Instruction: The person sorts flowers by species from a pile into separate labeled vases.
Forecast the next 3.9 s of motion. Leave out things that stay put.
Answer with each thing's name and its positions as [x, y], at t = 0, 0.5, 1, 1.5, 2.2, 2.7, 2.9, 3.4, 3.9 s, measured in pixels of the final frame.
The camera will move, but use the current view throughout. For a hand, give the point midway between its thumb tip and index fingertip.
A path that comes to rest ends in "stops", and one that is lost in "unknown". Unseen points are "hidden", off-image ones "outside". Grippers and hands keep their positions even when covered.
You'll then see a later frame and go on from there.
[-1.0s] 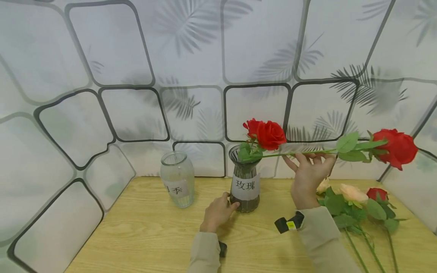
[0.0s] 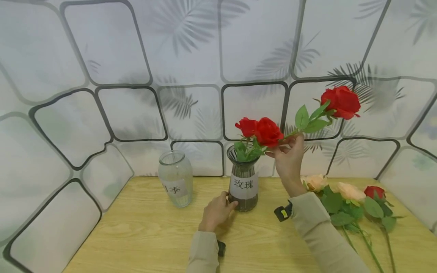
large bright red rose: [311, 124] [294, 129] [296, 128] [280, 134] [276, 136] stops
right hand: [275, 140] [263, 145] [270, 144] [262, 152] [268, 159] [291, 169] [301, 171] [320, 178] [340, 184]

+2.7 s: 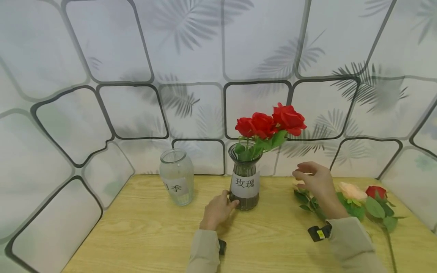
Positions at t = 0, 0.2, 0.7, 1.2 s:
right hand: [293, 169] [302, 171] [322, 178] [341, 184]

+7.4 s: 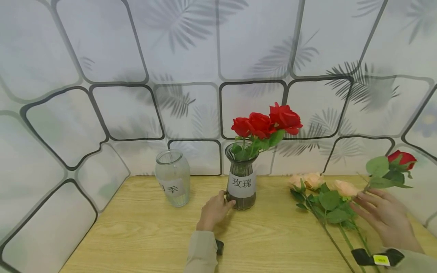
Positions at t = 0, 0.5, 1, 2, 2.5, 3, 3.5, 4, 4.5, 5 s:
dark red rose: hidden [374, 176] [365, 172] [349, 165] [347, 159] [332, 151] [305, 142] [269, 144] [265, 145] [260, 148]

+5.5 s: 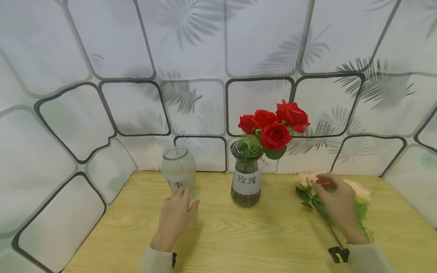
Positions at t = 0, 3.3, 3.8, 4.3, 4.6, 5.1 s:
peach Chinese rose: [361, 211] [377, 197] [372, 194] [366, 189] [357, 185] [341, 184]
left hand: [196, 195] [176, 188] unknown
right hand: [315, 180] [375, 221] unknown

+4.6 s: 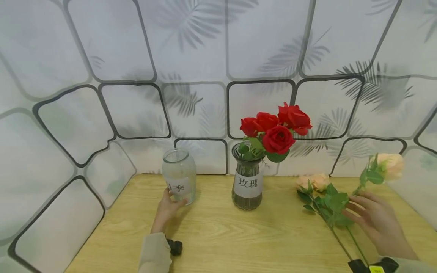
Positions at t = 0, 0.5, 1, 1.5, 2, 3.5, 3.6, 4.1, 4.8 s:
peach Chinese rose: [360, 187] [345, 186] [330, 188] [317, 185] [303, 184] [266, 181] [263, 181] [250, 177] [236, 171]
right hand: [353, 196] [330, 193] [314, 189] [298, 185] [285, 185] [244, 179] [241, 178] [229, 175] [207, 164]

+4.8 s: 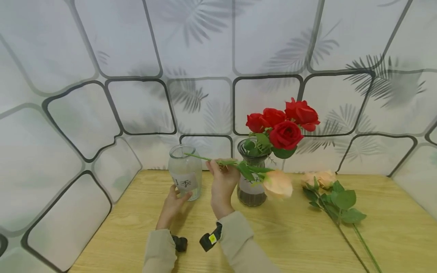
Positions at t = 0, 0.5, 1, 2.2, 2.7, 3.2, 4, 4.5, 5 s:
peach Chinese rose: [242, 168] [223, 151] [210, 139] [189, 146] stops
right hand: [213, 160] [200, 152] [195, 148] [201, 157] [210, 170] [220, 178] [247, 185] [263, 190] [285, 194]

